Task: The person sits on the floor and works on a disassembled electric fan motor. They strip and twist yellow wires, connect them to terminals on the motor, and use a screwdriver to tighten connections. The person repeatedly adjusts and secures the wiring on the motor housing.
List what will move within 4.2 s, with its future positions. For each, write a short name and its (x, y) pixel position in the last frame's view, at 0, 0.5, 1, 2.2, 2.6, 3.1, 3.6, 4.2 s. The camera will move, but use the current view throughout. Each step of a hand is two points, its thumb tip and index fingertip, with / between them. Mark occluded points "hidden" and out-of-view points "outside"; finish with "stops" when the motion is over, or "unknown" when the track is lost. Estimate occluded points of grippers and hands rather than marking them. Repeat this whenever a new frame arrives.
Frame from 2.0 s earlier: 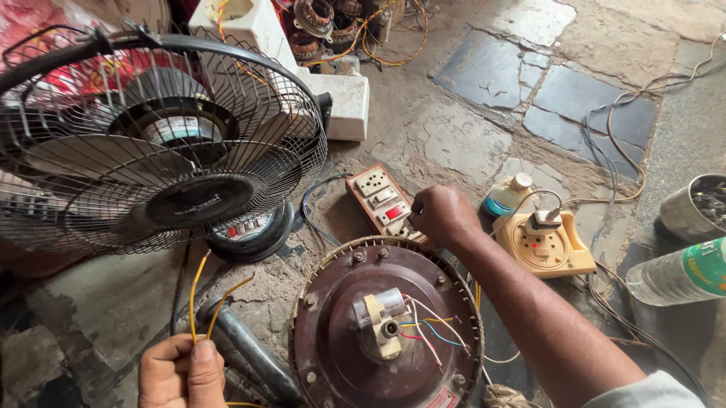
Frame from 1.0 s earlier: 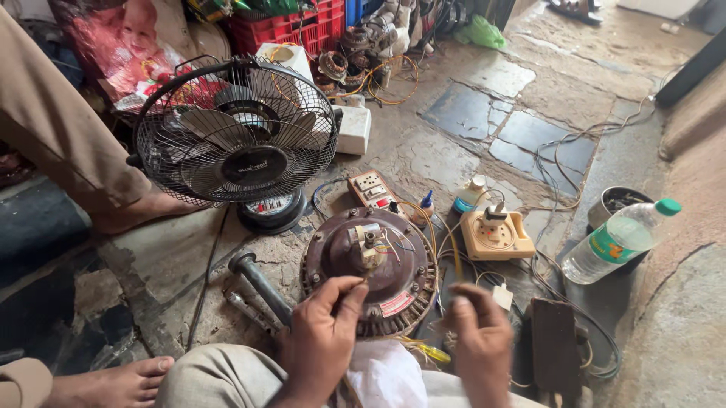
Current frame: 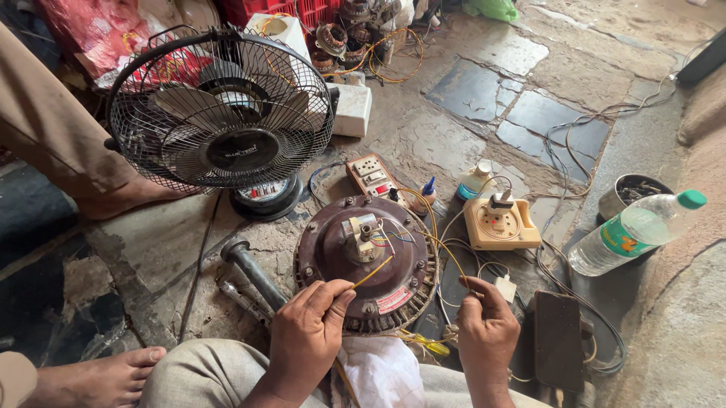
yellow test wire: (370, 275) (384, 269) (396, 268) (391, 248) (390, 225) (358, 261) (361, 271) (260, 215)
yellow test wire: (451, 257) (452, 258) (450, 258) (449, 260) (448, 258) (442, 304) (371, 277) (281, 217)
left hand: (352, 295)/(347, 287) (365, 289)/(359, 285) (382, 285)/(375, 280) (375, 268)/(370, 264) (379, 241)/(374, 233) (373, 294)/(373, 298) (378, 308)/(383, 310) (273, 245)/(282, 247)
right hand: (470, 296)/(465, 280) (469, 295)/(463, 278) (468, 295)/(461, 279) (464, 292)/(460, 279) (465, 292)/(459, 280) (495, 303)/(490, 290) (388, 337)/(391, 328) (435, 306)/(428, 273)

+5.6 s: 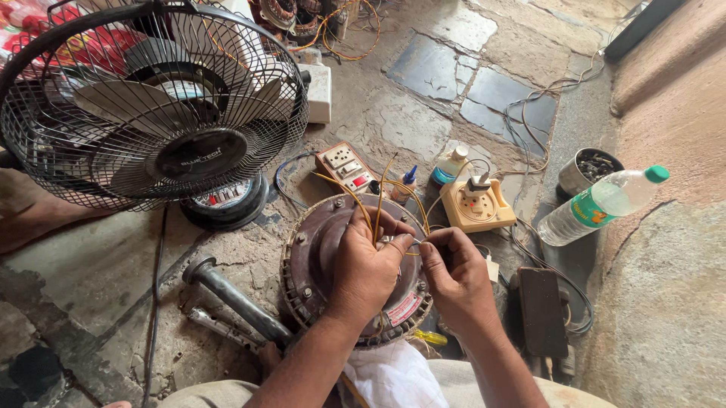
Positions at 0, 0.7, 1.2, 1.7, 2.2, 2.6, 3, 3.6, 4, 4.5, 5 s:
yellow test wire: (358, 204) (349, 209) (355, 207) (360, 202) (363, 200) (364, 200) (339, 195) (383, 288) (406, 293) (400, 297) (401, 306)
yellow test wire: (380, 198) (366, 204) (376, 201) (382, 199) (386, 200) (386, 200) (374, 190) (430, 292) (452, 259) (412, 260) (441, 260)
left hand: (410, 234)/(394, 223) (404, 224)/(386, 228) (407, 232)/(388, 228) (407, 237)/(394, 234) (410, 236)/(398, 234) (412, 235)/(398, 234) (368, 223)/(380, 236) (399, 326)/(400, 328) (396, 325)/(388, 329) (392, 324)/(381, 332) (391, 335)/(383, 342)
right hand: (420, 249)/(422, 249) (411, 285)/(418, 290) (418, 261)/(423, 254) (420, 250)/(420, 253) (425, 260)/(429, 249) (432, 257)/(440, 241) (458, 252)/(451, 245) (435, 315)/(420, 313) (462, 294)/(453, 276) (435, 296)/(431, 276) (451, 296)/(452, 281)

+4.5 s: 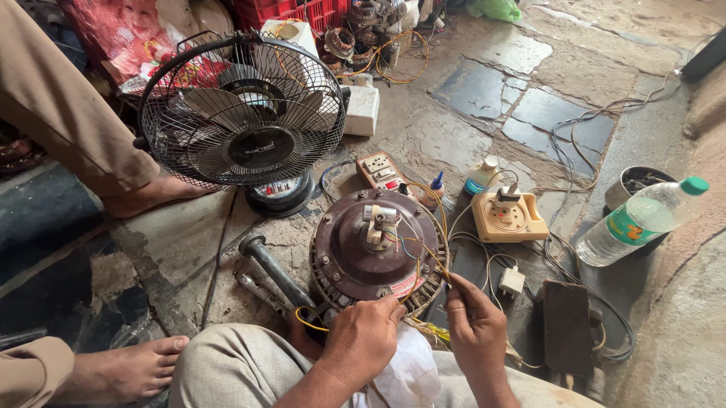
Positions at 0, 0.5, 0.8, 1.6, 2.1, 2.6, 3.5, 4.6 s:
yellow test wire: (413, 286) (412, 293) (393, 292) (384, 288) (365, 285) (297, 211) (371, 200) (373, 207)
yellow test wire: (433, 258) (460, 261) (440, 284) (445, 280) (374, 288) (322, 213) (386, 198) (394, 215)
left hand: (402, 308)/(393, 316) (399, 316)/(392, 324) (381, 322)/(373, 330) (375, 312)/(368, 324) (381, 311)/(400, 319) (320, 233)/(330, 238) (401, 220)/(402, 199) (409, 240)/(404, 227)
right hand: (452, 295)/(450, 277) (467, 295)/(470, 282) (465, 312)/(462, 301) (465, 308)/(465, 298) (392, 338)/(394, 333) (461, 227)/(461, 218) (439, 242)/(441, 249) (418, 250)/(423, 251)

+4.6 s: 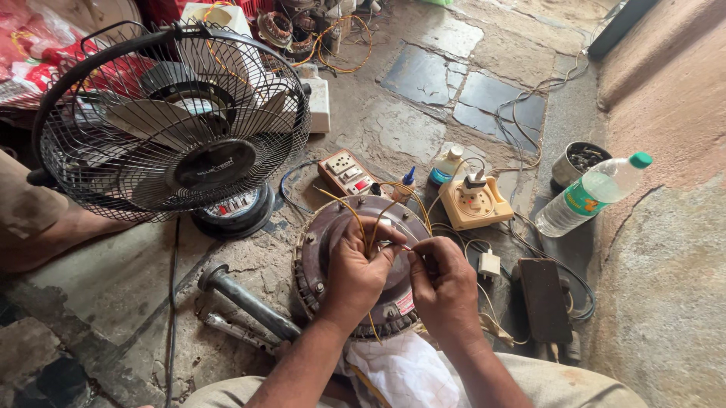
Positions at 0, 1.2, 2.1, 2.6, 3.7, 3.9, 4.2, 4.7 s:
left hand: (397, 245)/(390, 233) (396, 237)/(382, 229) (400, 236)/(385, 228) (400, 235)/(386, 228) (410, 238)/(393, 228) stops
right hand: (410, 255)/(416, 255) (429, 264)/(433, 252) (440, 257)/(442, 247) (422, 273)/(426, 271) (438, 230)/(443, 221) (425, 237)/(427, 227) (438, 233)/(440, 228) (445, 238)/(439, 242)

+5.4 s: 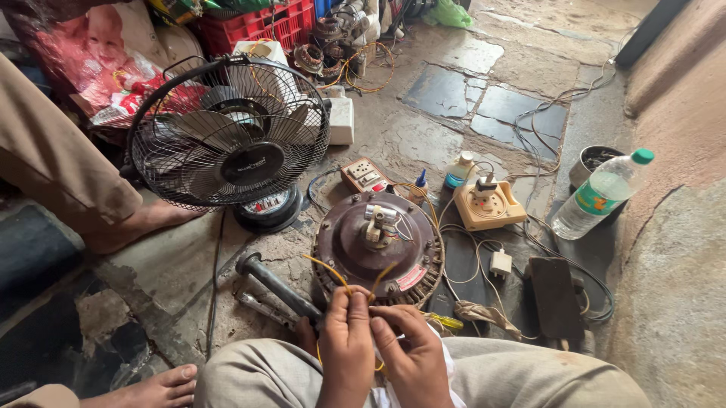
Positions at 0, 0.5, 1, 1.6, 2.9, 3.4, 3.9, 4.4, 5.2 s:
yellow test wire: (336, 275) (366, 260) (390, 270) (392, 269) (324, 263) (327, 260) (325, 265) (329, 273) (325, 276)
yellow test wire: (379, 279) (438, 270) (414, 273) (421, 272) (456, 269) (456, 269) (454, 266) (334, 265) (332, 270)
left hand: (359, 294)/(370, 298) (363, 292)/(367, 280) (379, 304)/(378, 295) (380, 300)/(380, 292) (320, 296)/(314, 281) (322, 293)/(319, 280) (323, 297)/(320, 293) (343, 297)/(350, 298) (341, 302)/(346, 303)
right hand: (376, 326)/(373, 313) (442, 297)/(431, 297) (421, 301)/(414, 302) (427, 296)/(420, 300) (459, 300)/(457, 290) (459, 300)/(457, 289) (454, 300)/(454, 288) (384, 261)/(410, 224) (397, 258)/(404, 203)

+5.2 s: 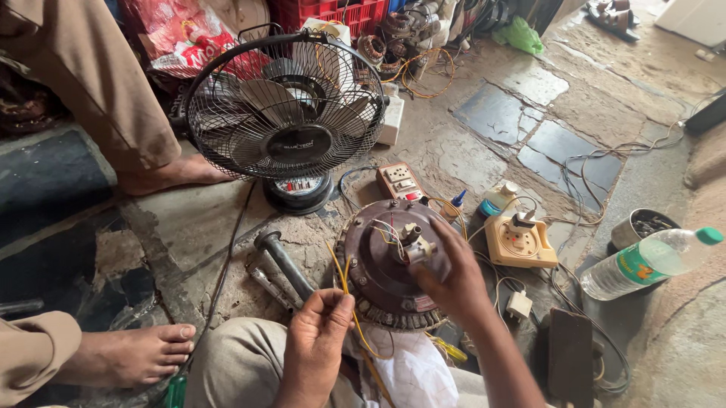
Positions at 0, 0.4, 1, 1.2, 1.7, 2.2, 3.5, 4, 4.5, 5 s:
yellow test wire: (339, 272) (358, 249) (360, 241) (360, 239) (353, 234) (377, 208) (410, 205) (408, 223) (256, 219) (277, 219)
yellow test wire: (347, 267) (418, 287) (424, 231) (435, 227) (468, 228) (440, 218) (454, 234) (477, 269) (537, 298) (526, 301)
left hand: (349, 302)/(353, 304) (362, 279)/(364, 284) (346, 258)/(344, 259) (345, 257)/(341, 257) (339, 253)/(336, 252) (360, 223)/(358, 225) (400, 207)/(392, 210) (396, 226)/(393, 227) (240, 249)/(245, 250) (264, 246)/(266, 249)
right hand: (414, 272)/(434, 219) (421, 301)/(420, 285) (443, 257)/(439, 238) (453, 255)/(449, 234) (479, 266)/(482, 249) (462, 255)/(459, 235) (466, 269)/(466, 252) (491, 306)/(493, 290) (526, 333)/(530, 325) (518, 330)/(522, 320)

